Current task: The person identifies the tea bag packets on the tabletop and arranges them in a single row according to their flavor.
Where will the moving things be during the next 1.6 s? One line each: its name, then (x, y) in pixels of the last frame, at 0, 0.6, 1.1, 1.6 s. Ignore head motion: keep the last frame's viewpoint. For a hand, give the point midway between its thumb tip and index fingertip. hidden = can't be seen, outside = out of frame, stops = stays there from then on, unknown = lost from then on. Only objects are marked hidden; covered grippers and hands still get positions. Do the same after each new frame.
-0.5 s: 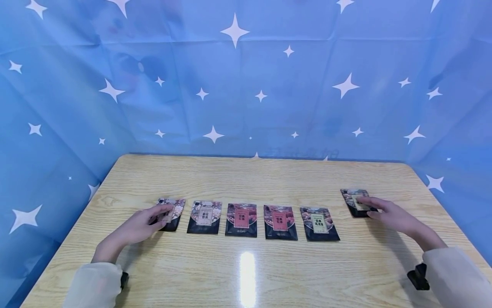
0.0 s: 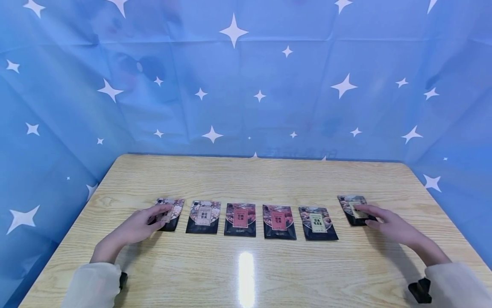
black tea packet with pale green label: (357, 210) (356, 220) (356, 225) (356, 225)
right hand: (366, 213) (365, 223) stops

